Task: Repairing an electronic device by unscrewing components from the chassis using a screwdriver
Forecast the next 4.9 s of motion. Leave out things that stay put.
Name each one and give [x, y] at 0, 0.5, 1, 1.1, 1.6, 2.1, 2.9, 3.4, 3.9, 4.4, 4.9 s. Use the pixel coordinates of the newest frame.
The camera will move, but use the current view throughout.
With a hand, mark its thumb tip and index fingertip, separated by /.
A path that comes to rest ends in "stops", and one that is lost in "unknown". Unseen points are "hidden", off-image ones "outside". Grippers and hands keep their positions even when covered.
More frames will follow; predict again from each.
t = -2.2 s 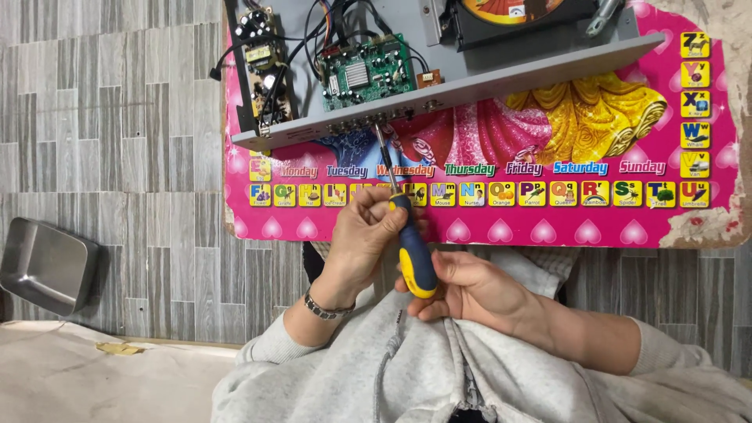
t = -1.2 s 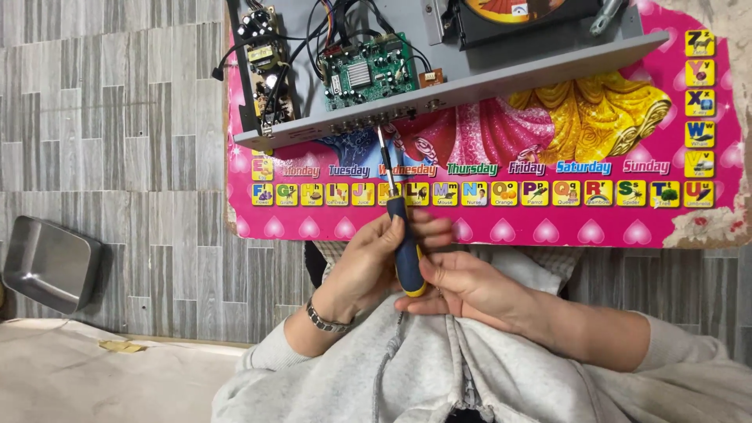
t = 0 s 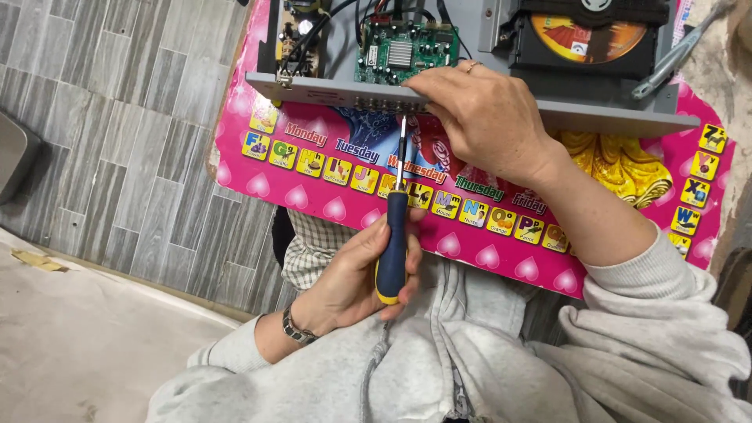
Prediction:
blue and yellow screwdriver: [397, 209] [379, 207] [380, 203] [376, 202] [381, 204] [378, 212] [395, 211] [392, 207] [383, 205] [377, 205] [363, 199]
left hand: [385, 223]/[422, 211] [373, 225]/[391, 221] [383, 227]/[357, 183] [387, 232]/[358, 186] [384, 222]/[368, 183] [381, 227]/[370, 193] [385, 243]/[407, 235] [374, 242]/[406, 246] [373, 241]/[388, 243] [382, 247]/[360, 235] [353, 222]/[354, 197]
right hand: [436, 101]/[416, 84] [442, 102]/[421, 84] [439, 102]/[419, 87] [438, 102]/[419, 88] [438, 103]/[420, 91] [386, 198]/[358, 187] [432, 114]/[418, 86] [434, 101]/[432, 78] [438, 100]/[436, 85] stops

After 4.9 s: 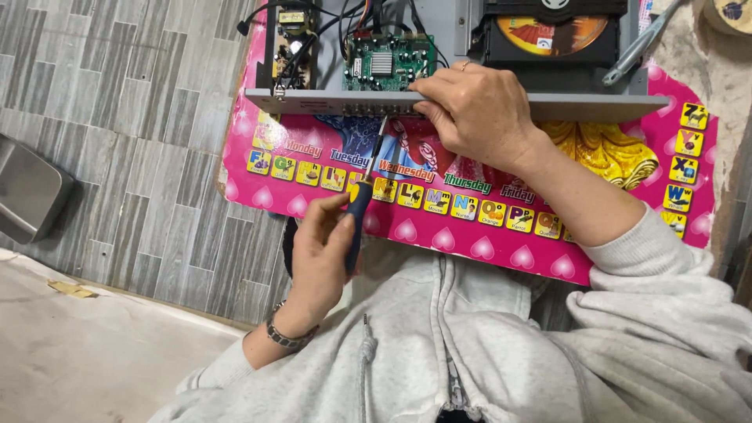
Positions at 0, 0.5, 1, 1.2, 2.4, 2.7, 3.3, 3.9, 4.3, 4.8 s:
blue and yellow screwdriver: [358, 200] [361, 200] [360, 200] [340, 197] [366, 198] [446, 204] [441, 202] [484, 213] [511, 193] [504, 192]
small metal screw: hidden hidden hidden hidden hidden hidden hidden hidden [622, 97] [609, 107]
left hand: [350, 221]/[350, 198] [366, 225]/[352, 192] [366, 220]/[356, 192] [341, 227]/[336, 188] [350, 231]/[352, 185] [426, 236]/[432, 192] [424, 226]/[429, 188] [461, 238]/[474, 198] [484, 211]/[495, 182] [488, 211]/[494, 177]

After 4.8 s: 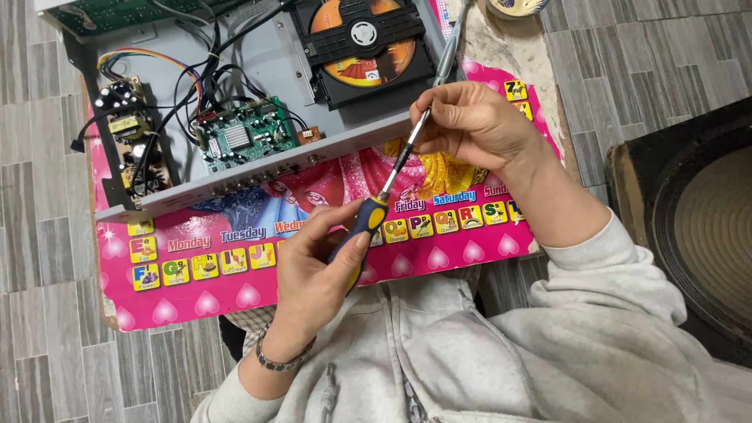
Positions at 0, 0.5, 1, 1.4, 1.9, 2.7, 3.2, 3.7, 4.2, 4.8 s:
blue and yellow screwdriver: [372, 214] [368, 224] [282, 287] [272, 282] [273, 274] [285, 265] stops
small metal screw: [430, 108] [418, 122] [281, 190] [256, 187] [252, 185] hidden hidden hidden hidden hidden
left hand: [366, 236]/[359, 204] [367, 255]/[361, 219] [284, 309]/[280, 282] [270, 301]/[269, 280] [273, 290]/[271, 270] [286, 304]/[304, 294] [296, 300]/[308, 296] [293, 306]/[315, 303] [299, 313]/[305, 306] [291, 305]/[312, 303]
right hand: [436, 102]/[423, 101] [421, 120]/[409, 118] [298, 198]/[282, 187] [277, 214]/[257, 189] [272, 209]/[256, 184] [265, 234]/[260, 238] [264, 269]/[251, 238] [277, 276]/[255, 236] [284, 291]/[256, 245] [283, 277]/[257, 243]

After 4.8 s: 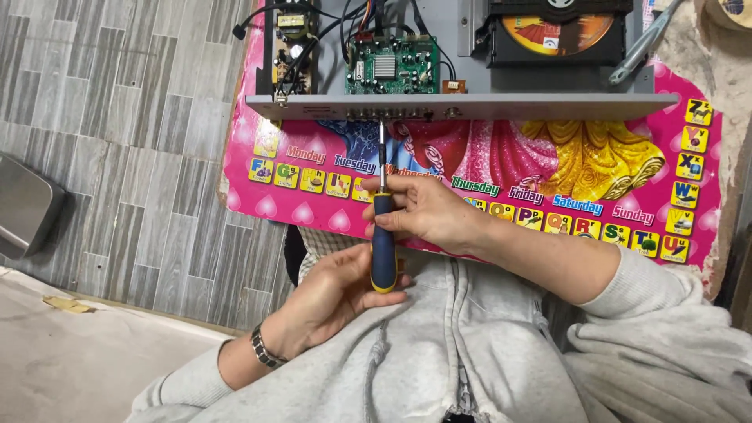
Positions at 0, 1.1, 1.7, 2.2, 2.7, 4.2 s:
blue and yellow screwdriver: [383, 208] [383, 208] [383, 207] [380, 208] [382, 206] [356, 203]
left hand: [372, 247]/[388, 254] [384, 268]/[388, 270] [384, 255]/[385, 257] [370, 248]/[387, 256] [375, 250]/[388, 255] [363, 230]/[348, 198]
right hand: [375, 218]/[361, 177] [378, 218]/[362, 173] [375, 228]/[365, 178] [377, 219]/[366, 181] [375, 221]/[366, 176] [408, 101]/[399, 97]

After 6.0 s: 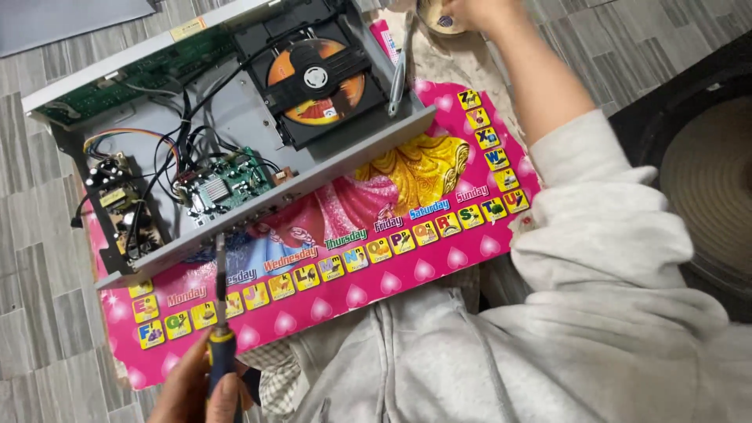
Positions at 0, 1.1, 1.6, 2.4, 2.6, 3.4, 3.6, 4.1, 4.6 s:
blue and yellow screwdriver: [222, 343] [335, 289] [341, 285] [293, 322] [263, 351] [254, 333] stops
small metal screw: hidden hidden [364, 177] [299, 221] [242, 259] [218, 257] [217, 258] hidden hidden
left hand: [227, 382]/[211, 338] [337, 320]/[332, 277] [342, 317]/[337, 274] [305, 351]/[288, 313] [277, 373]/[258, 344] [255, 349]/[252, 325] [254, 347]/[252, 325] [243, 352]/[263, 333] [254, 363]/[291, 350]
right hand: [445, 11]/[447, 6] [370, 161]/[361, 157] [371, 171]/[363, 172] [307, 223]/[295, 218] [257, 265]/[243, 253] [240, 273]/[225, 253] [239, 273]/[224, 254] [231, 297]/[225, 286] [238, 303]/[224, 289]

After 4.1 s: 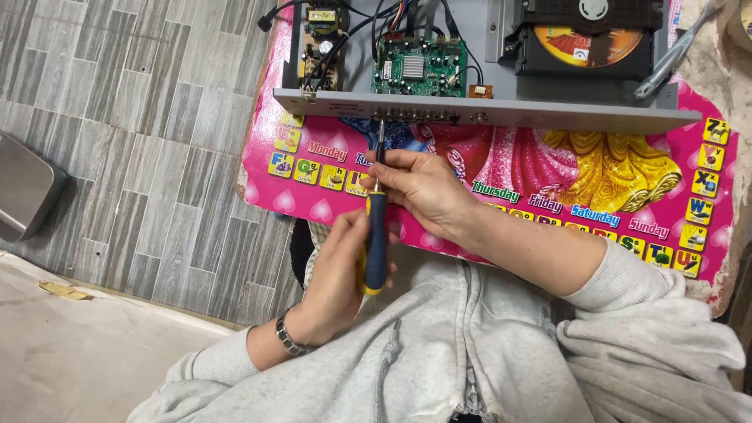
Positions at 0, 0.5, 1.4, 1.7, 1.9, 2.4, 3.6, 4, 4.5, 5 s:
left hand: [360, 219]/[378, 214] [366, 234]/[398, 244] [389, 250]/[391, 244] [377, 249]/[392, 249] [381, 248]/[389, 247] [383, 256]/[398, 254] [384, 244]/[382, 246] [380, 233]/[388, 239] [383, 240]/[403, 231] [380, 242]/[403, 242]
right hand: [374, 165]/[368, 152] [378, 174]/[364, 154] [375, 207]/[369, 156] [382, 206]/[368, 156] [381, 217]/[371, 162] [382, 213]/[367, 167] [381, 197]/[375, 169] [379, 207]/[376, 172] [384, 202]/[374, 164] [386, 203]/[375, 162]

